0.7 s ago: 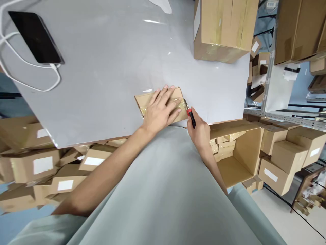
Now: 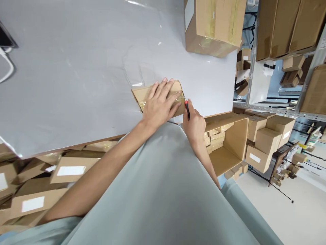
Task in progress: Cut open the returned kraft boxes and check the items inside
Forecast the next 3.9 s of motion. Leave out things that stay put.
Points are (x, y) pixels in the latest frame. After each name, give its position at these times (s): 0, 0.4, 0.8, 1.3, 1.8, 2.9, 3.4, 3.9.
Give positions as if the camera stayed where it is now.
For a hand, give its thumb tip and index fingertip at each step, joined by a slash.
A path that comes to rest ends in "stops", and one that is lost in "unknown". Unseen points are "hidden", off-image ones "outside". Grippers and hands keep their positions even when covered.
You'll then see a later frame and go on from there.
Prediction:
small kraft cardboard box: (160, 99) (159, 99) (161, 101) (165, 103) (165, 104) (167, 106) (146, 108) (132, 111)
red and black utility knife: (186, 106) (184, 102) (186, 107) (189, 113) (189, 116) (191, 123) (185, 106) (172, 109)
left hand: (181, 104)/(183, 90) (182, 104)/(183, 91) (184, 107)/(184, 93) (184, 109)/(185, 99) (183, 110)/(185, 100) (182, 109)/(183, 100) (137, 116)/(133, 99) (92, 122)/(100, 113)
right hand: (185, 111)/(188, 100) (182, 111)/(188, 100) (187, 116)/(189, 106) (190, 120)/(190, 112) (191, 122)/(190, 114) (194, 129)/(191, 124) (177, 102)/(180, 107) (162, 108)/(169, 113)

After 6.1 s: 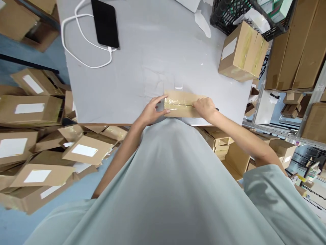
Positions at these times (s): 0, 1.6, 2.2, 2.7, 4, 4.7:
small kraft cardboard box: (183, 104) (199, 105) (201, 105) stops
red and black utility knife: (216, 110) (218, 106) (219, 106) (223, 109) (191, 119) (216, 126)
left hand: (171, 110)/(167, 96) (183, 110)/(182, 101) (188, 107)/(190, 91) (186, 108)/(190, 91) (189, 95)/(190, 94) (197, 100)/(200, 97)
right hand: (196, 109)/(196, 109) (214, 106)/(217, 111) (214, 106)/(214, 109) (220, 108)/(220, 105) (192, 122)/(191, 119) (217, 127)/(216, 122)

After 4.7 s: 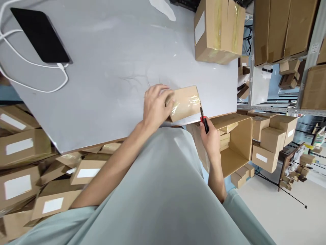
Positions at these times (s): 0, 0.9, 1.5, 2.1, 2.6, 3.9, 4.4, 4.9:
small kraft cardboard box: (182, 103) (178, 100) (181, 104) (182, 105) (185, 104) (148, 107) (149, 108) (150, 109)
red and black utility knife: (204, 120) (199, 105) (201, 105) (202, 110) (211, 107) (200, 108) stops
left hand: (173, 99)/(176, 94) (193, 106)/(195, 99) (197, 106)/(197, 103) (197, 108)/(196, 105) (182, 107)/(173, 91) (125, 103)/(125, 109) (116, 111)/(120, 108) (125, 126)/(127, 121)
right hand: (202, 123)/(202, 117) (200, 108)/(199, 101) (202, 109)/(201, 107) (205, 116)/(203, 114) (210, 109)/(212, 106) (176, 104)/(170, 105) (172, 105)/(171, 94) (171, 103)/(167, 92)

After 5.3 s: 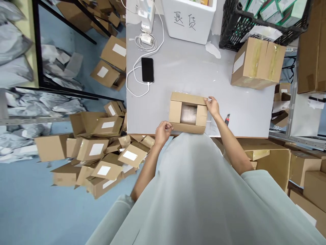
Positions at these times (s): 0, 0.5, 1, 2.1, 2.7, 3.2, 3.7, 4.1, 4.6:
small kraft cardboard box: (188, 114) (190, 115) (192, 117) (196, 116) (196, 116) (198, 116) (201, 114) (186, 93) (186, 93)
tan booklet with colorful cover design: hidden hidden (190, 115) (190, 115) (193, 115) (192, 113) (194, 112) (197, 111) (206, 109)
translucent white wrapping sheet: (189, 114) (189, 114) (189, 114) (191, 115) (192, 115) (192, 113) (194, 112) (197, 111) (207, 110)
left hand: (172, 128)/(171, 128) (182, 121)/(181, 118) (158, 117)/(159, 116) (187, 118)/(181, 117) (187, 117)/(183, 117) (188, 115)/(182, 112) (185, 110)/(187, 107) (183, 112)/(186, 107) (183, 114)/(186, 107)
right hand: (205, 97)/(207, 97) (193, 114)/(200, 100) (214, 122)/(214, 116) (212, 121)/(210, 120) (213, 122)/(212, 121) (214, 119)/(211, 121) (218, 118)/(215, 120) (223, 117)/(221, 118) (229, 118)/(226, 120)

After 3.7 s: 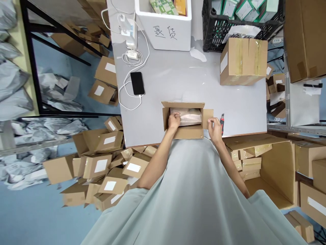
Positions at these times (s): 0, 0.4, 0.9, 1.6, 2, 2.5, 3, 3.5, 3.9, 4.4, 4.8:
small kraft cardboard box: (185, 120) (155, 107) stops
tan booklet with colorful cover design: (187, 117) (187, 116) (190, 115) (197, 120) (189, 125) (185, 118) (185, 118) (178, 117) (181, 117) (175, 125) (163, 120)
translucent white wrapping sheet: (186, 117) (185, 117) (188, 117) (201, 120) (193, 127) (187, 119) (190, 121) (201, 120) (197, 124) (195, 124) (205, 108)
left hand: (178, 116)/(180, 113) (173, 119)/(176, 113) (168, 124)/(171, 115) (176, 128)/(162, 114) (183, 126)/(183, 120) (178, 123)/(174, 115) (165, 118)/(166, 117) (194, 129)/(202, 124) (186, 129)/(184, 115) (172, 132)/(173, 128) (155, 129)/(162, 123)
right hand: (209, 120)/(207, 122) (213, 119)/(212, 119) (219, 119)/(217, 121) (207, 123)/(208, 111) (201, 123)/(198, 119) (196, 123)/(201, 114) (198, 122)/(198, 120) (197, 125)/(195, 121) (196, 125)/(194, 122) (197, 119)/(195, 124) (210, 109)/(207, 111)

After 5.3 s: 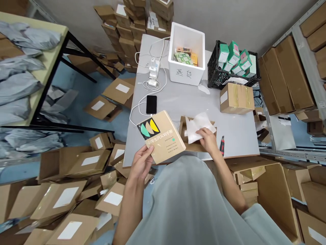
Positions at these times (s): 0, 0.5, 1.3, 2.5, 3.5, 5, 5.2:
small kraft cardboard box: (196, 135) (196, 135) (196, 135) (190, 137) (122, 154) (146, 146) (146, 146)
tan booklet with colorful cover design: (161, 137) (173, 139) (210, 136) (215, 135) (215, 135) (210, 137) (205, 135)
translucent white wrapping sheet: (199, 127) (193, 135) (132, 148) stops
left hand: (154, 145)/(156, 142) (168, 147)/(167, 143) (205, 137)/(200, 135) (168, 142)/(167, 144) (112, 168)/(110, 170) (211, 136)/(208, 138) (206, 134)/(202, 136)
right hand: (202, 138)/(195, 133) (195, 136)/(194, 130) (229, 137)/(223, 135) (209, 135)/(210, 139) (163, 138)/(165, 139) (215, 139)/(214, 137) (215, 139)/(212, 136)

